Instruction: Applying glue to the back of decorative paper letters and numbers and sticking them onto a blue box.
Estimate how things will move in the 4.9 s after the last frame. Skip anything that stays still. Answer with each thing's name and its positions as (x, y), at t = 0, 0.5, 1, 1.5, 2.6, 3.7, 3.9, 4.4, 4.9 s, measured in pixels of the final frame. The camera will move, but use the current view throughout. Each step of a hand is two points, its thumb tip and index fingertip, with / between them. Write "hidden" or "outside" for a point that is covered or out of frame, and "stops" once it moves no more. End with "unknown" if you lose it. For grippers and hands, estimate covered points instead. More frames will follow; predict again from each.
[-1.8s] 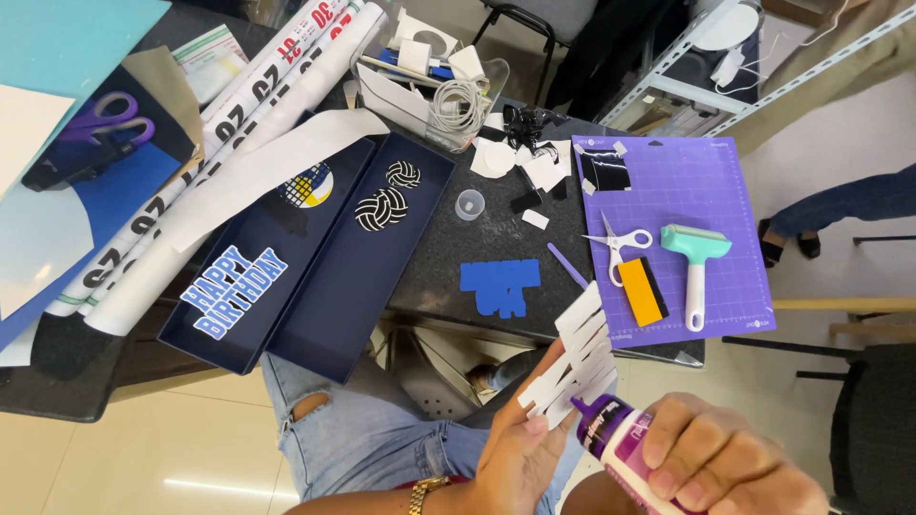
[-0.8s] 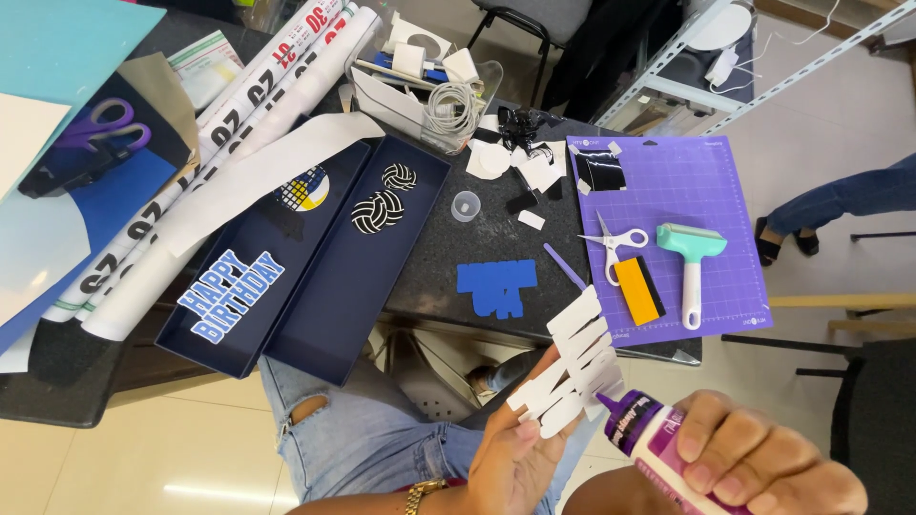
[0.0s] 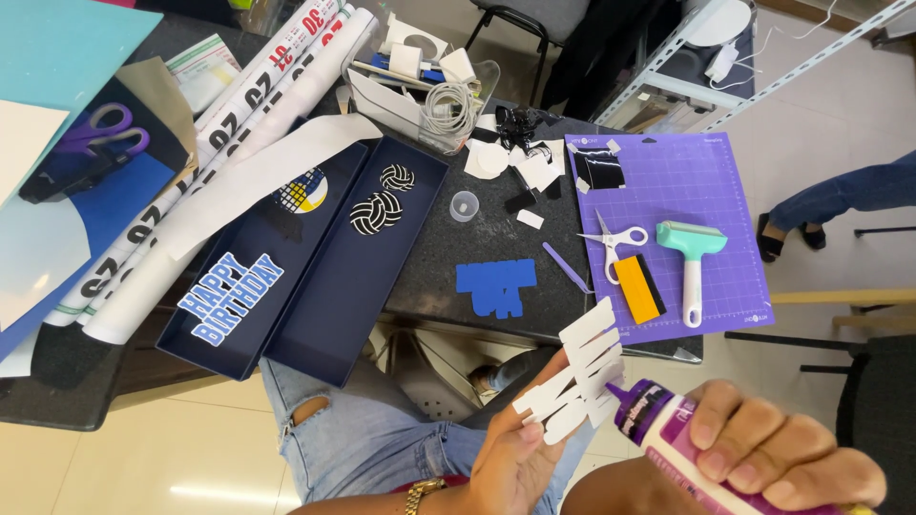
purple and white glue bottle: (694, 451) (698, 472) (706, 470) (645, 468) (682, 465) (681, 460) (656, 471) (717, 467) (711, 440)
white paper lettering cutout: (577, 376) (564, 361) (547, 352) (550, 374) (556, 371) (555, 371) (555, 369) (568, 394) (569, 398)
left hand: (541, 424)/(569, 350) (521, 402)/(549, 341) (566, 423)/(519, 321) (561, 420)/(531, 340) (563, 428)/(531, 337) (559, 426)/(526, 343) (558, 427)/(528, 345) (572, 433)/(583, 355) (571, 425)/(593, 360)
right hand: outside/(774, 498) outside outside outside outside outside outside outside outside/(814, 509)

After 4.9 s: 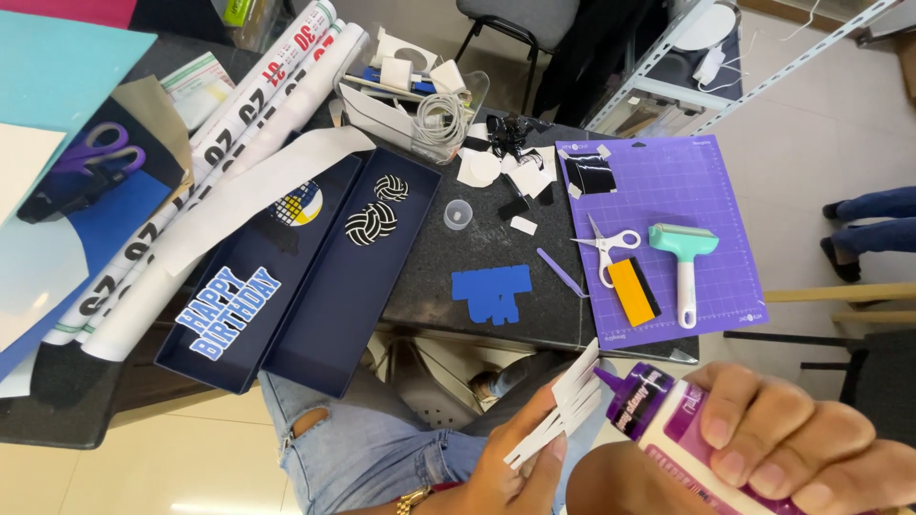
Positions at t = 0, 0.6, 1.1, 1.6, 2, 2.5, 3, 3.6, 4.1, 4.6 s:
purple and white glue bottle: (701, 442) (766, 388) (522, 186) (485, 183) (472, 184) (473, 181) (459, 188) (463, 190) (465, 187) (469, 179)
white paper lettering cutout: (564, 403) (504, 351) (325, 312) (310, 287) (317, 281) (311, 291) (302, 306) (290, 305) (247, 349) (242, 342)
left hand: (566, 431)/(586, 365) (515, 402)/(484, 332) (353, 342)/(293, 306) (334, 309)/(283, 283) (347, 302)/(287, 276) unknown
right hand: outside/(802, 507) (908, 406)/(826, 378) (523, 173)/(534, 162) (477, 168)/(486, 164) (449, 175)/(459, 172) (440, 181)/(480, 157) (435, 194)/(466, 164) (442, 189)/(476, 165) (435, 191)/(478, 161) (442, 189)/(472, 156)

